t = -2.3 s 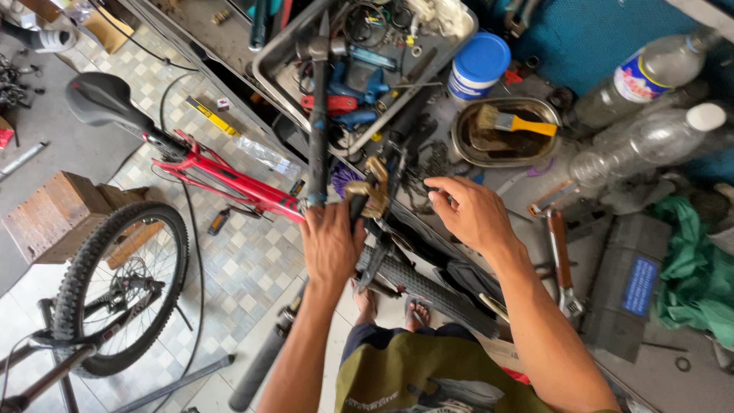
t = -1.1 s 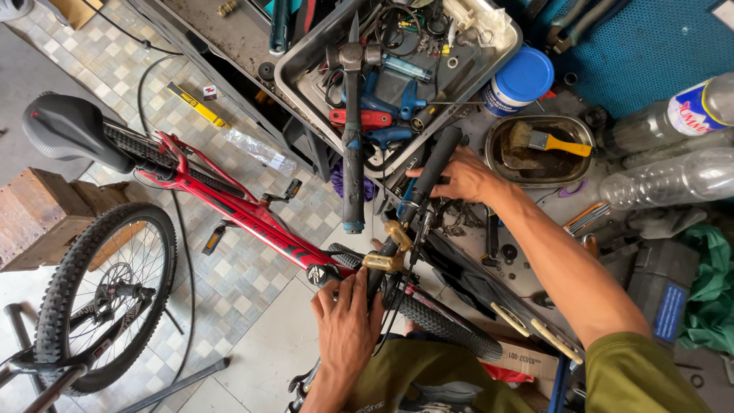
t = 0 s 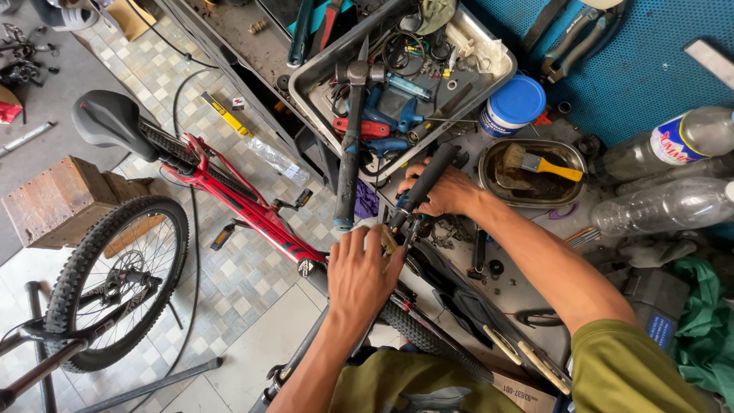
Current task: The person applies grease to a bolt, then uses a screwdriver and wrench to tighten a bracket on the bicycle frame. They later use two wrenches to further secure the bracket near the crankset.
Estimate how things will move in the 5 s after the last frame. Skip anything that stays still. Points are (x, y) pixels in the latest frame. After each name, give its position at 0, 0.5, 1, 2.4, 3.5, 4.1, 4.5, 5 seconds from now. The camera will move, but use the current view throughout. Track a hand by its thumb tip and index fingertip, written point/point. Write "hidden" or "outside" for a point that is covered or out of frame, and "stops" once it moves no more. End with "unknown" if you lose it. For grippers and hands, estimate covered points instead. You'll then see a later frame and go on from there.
long metal bolt: hidden hidden hidden (469, 290) outside outside (727, 402) outside
left hand: (400, 251)/(377, 228) (398, 241)/(381, 218) (396, 240)/(383, 220) (392, 267)/(383, 250) outside outside outside/(693, 409) (715, 412)/(704, 390)
right hand: (413, 211)/(406, 193) (414, 205)/(406, 190) (417, 198)/(408, 190) (503, 301)/(501, 277) outside outside outside outside

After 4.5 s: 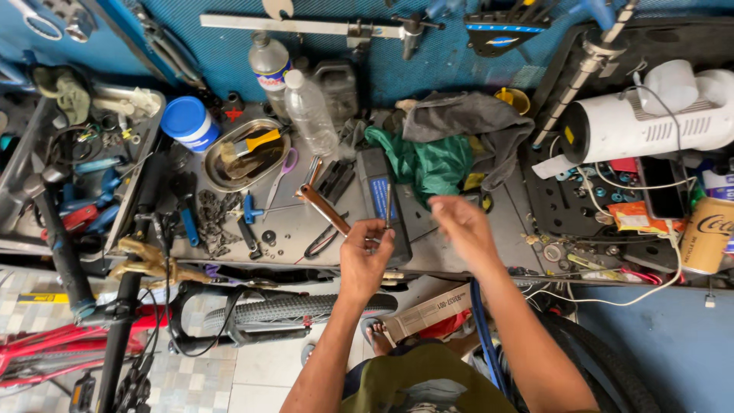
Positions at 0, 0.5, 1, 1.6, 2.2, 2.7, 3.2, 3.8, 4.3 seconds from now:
long metal bolt: (389, 206) (396, 193) (415, 183) hidden hidden (409, 196) (406, 201) (403, 207) (389, 225)
grey rag: (468, 120) (464, 117) (456, 132) (440, 154) (435, 156) (474, 167) (417, 163) (521, 153) (520, 164)
left hand: (391, 233)/(384, 226) (395, 217)/(390, 210) (414, 203)/(407, 196) (419, 214)/(415, 200) (424, 215)/(415, 214) (404, 216)/(405, 212) (406, 220)/(399, 204) (399, 230)/(388, 220) (380, 241)/(377, 232)
right hand: (437, 209)/(431, 205) (491, 161)/(507, 168) (484, 184)/(488, 182) (428, 199)/(426, 200) (421, 190)/(420, 191) (489, 156)/(485, 170) (407, 198)/(406, 204) (513, 158)/(541, 147) (408, 209)/(407, 208)

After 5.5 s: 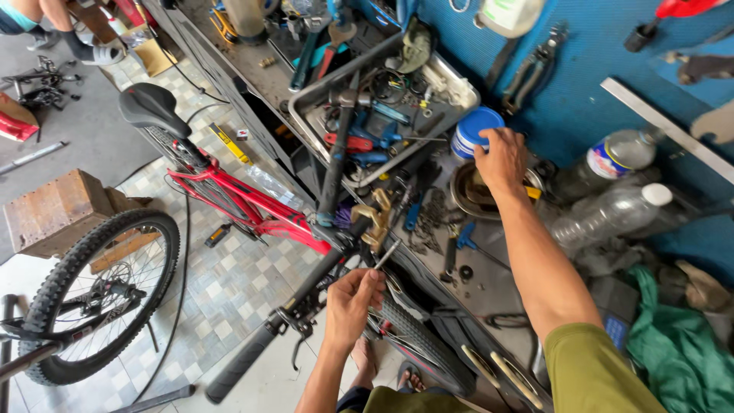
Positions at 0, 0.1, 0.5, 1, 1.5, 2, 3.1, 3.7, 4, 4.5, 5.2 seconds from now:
long metal bolt: (387, 256) (383, 249) (388, 230) (389, 224) (384, 223) (387, 211) (397, 183) (403, 177) (414, 175) (420, 181) (420, 173)
round blue grease tub lid: (481, 126) (480, 123) (477, 119) (513, 92) (443, 103) stops
left hand: (372, 271)/(383, 279) (368, 264)/(378, 271) (372, 241)/(380, 251) (372, 235)/(378, 244) (366, 234)/(372, 241) (368, 221)/(375, 228) (384, 196)/(378, 186) (381, 187)/(391, 199) (390, 188)/(405, 206) (402, 191)/(409, 203) (398, 187)/(412, 201)
right hand: (476, 146)/(483, 132) (473, 145)/(479, 132) (474, 139)/(478, 133) (516, 98)/(524, 92) (484, 133)/(489, 108) (482, 160)/(487, 131) (429, 215)/(402, 181) (426, 214)/(404, 176) (425, 216)/(401, 183) (433, 205)/(415, 174) (439, 216)/(431, 175)

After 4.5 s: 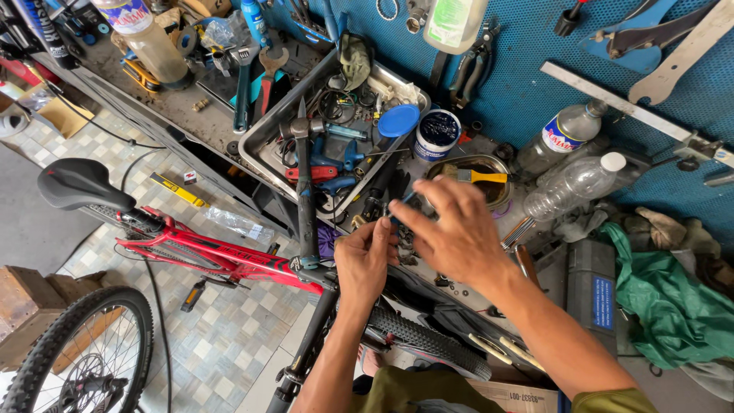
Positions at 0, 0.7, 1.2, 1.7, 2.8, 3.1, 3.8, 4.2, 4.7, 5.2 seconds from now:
long metal bolt: (400, 205) (398, 197) (390, 197) (379, 197) (349, 187) (351, 162) (352, 166) (363, 177) (373, 196) (356, 218)
round blue grease tub lid: (398, 120) (398, 120) (398, 120) (398, 120) (398, 120) (398, 120) (398, 120) (382, 101) (385, 120) (419, 99)
small olive rag: (354, 62) (354, 62) (354, 62) (354, 62) (351, 54) (343, 54) (339, 60) stops
left hand: (385, 220)/(393, 229) (381, 216)/(396, 225) (373, 217)/(388, 224) (361, 216)/(380, 228) (330, 210)/(353, 220) (336, 175)/(357, 188) (334, 182)/(355, 194) (344, 193)/(365, 204) (355, 213)/(375, 222) (340, 241)/(360, 245)
right hand: (419, 228)/(397, 203) (429, 240)/(410, 198) (411, 255)/(402, 203) (407, 241)/(380, 209) (356, 58)/(361, 50) (347, 54)/(352, 53) (349, 64)/(367, 55) (368, 125)/(388, 86) (382, 130)/(400, 102) (406, 116)/(437, 93)

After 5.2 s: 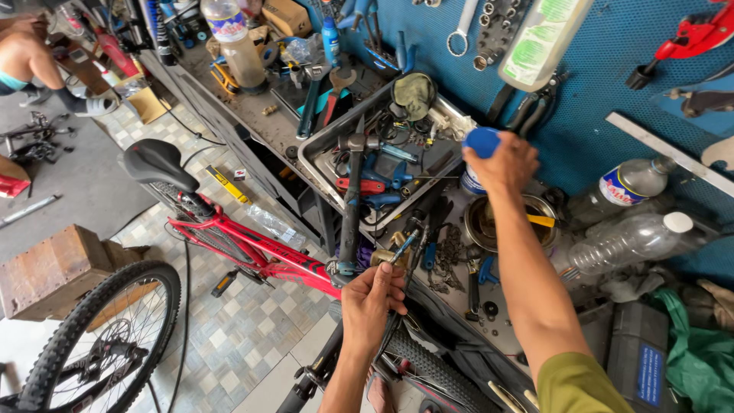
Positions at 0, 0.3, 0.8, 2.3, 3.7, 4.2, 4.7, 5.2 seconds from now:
long metal bolt: (404, 247) (386, 262) (323, 388) outside outside outside outside outside
round blue grease tub lid: (482, 142) (485, 160) (458, 239) hidden hidden hidden hidden hidden
left hand: (385, 265)/(402, 273) (368, 283)/(380, 282) outside/(298, 400) outside outside outside outside outside
right hand: (465, 156)/(500, 140) (465, 173)/(502, 149) (358, 364)/(351, 356) outside outside outside outside outside

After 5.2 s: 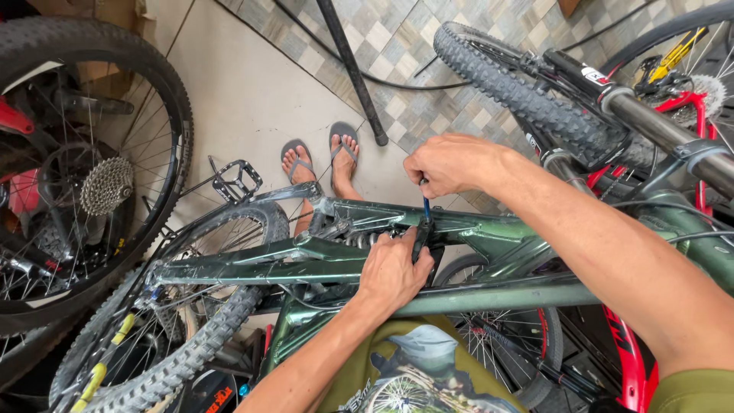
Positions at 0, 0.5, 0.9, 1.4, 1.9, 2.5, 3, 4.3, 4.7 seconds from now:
right hand: (431, 192)/(424, 181) (428, 192)/(422, 181) (430, 195)/(417, 186) (427, 194)/(419, 187) (425, 191)/(423, 188) (418, 193)/(416, 186) stops

